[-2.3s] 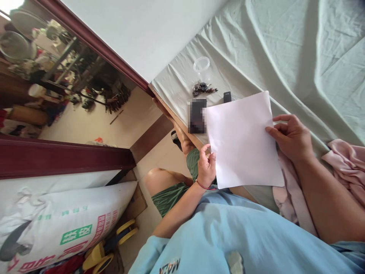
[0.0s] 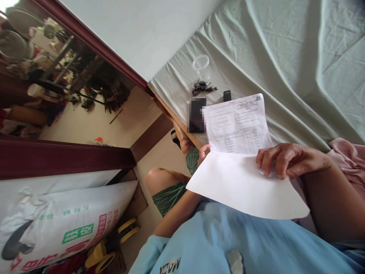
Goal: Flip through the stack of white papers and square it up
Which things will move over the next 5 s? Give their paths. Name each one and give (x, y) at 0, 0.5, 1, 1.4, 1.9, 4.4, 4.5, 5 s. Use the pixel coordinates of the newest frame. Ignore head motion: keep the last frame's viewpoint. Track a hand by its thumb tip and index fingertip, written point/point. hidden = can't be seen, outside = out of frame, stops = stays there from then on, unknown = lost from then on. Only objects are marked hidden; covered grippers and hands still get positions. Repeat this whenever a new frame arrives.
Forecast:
stack of white papers: (242, 146) (241, 143) (243, 145) (245, 144) (253, 155) (251, 158) (253, 159) (253, 161)
right hand: (288, 179)/(283, 181) (271, 128)/(272, 126) (285, 116)/(284, 108) (273, 123)/(269, 117) (266, 132)/(266, 136) (274, 115)/(265, 114) (236, 114)/(230, 114) (240, 114)/(240, 120)

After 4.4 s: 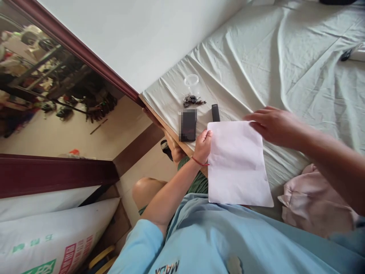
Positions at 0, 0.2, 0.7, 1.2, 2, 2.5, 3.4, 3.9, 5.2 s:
stack of white papers: (238, 162) (239, 163) (240, 165) (242, 162) (244, 166) (233, 161) (233, 151) (229, 152) (231, 149)
left hand: (212, 129)/(215, 135) (214, 130)/(217, 133) (214, 134)/(216, 137) (215, 132)/(216, 135) (213, 137)/(215, 142) (198, 137)/(202, 140) (207, 150)/(207, 160) (204, 153)/(200, 164) (205, 157)/(206, 163)
right hand: (252, 125)/(246, 124) (223, 124)/(218, 124) (227, 125)/(226, 130) (226, 122)/(226, 125) (223, 117)/(214, 121) (250, 119)/(252, 115) (250, 131)/(248, 132) (245, 134)/(247, 133) (248, 132)/(250, 132)

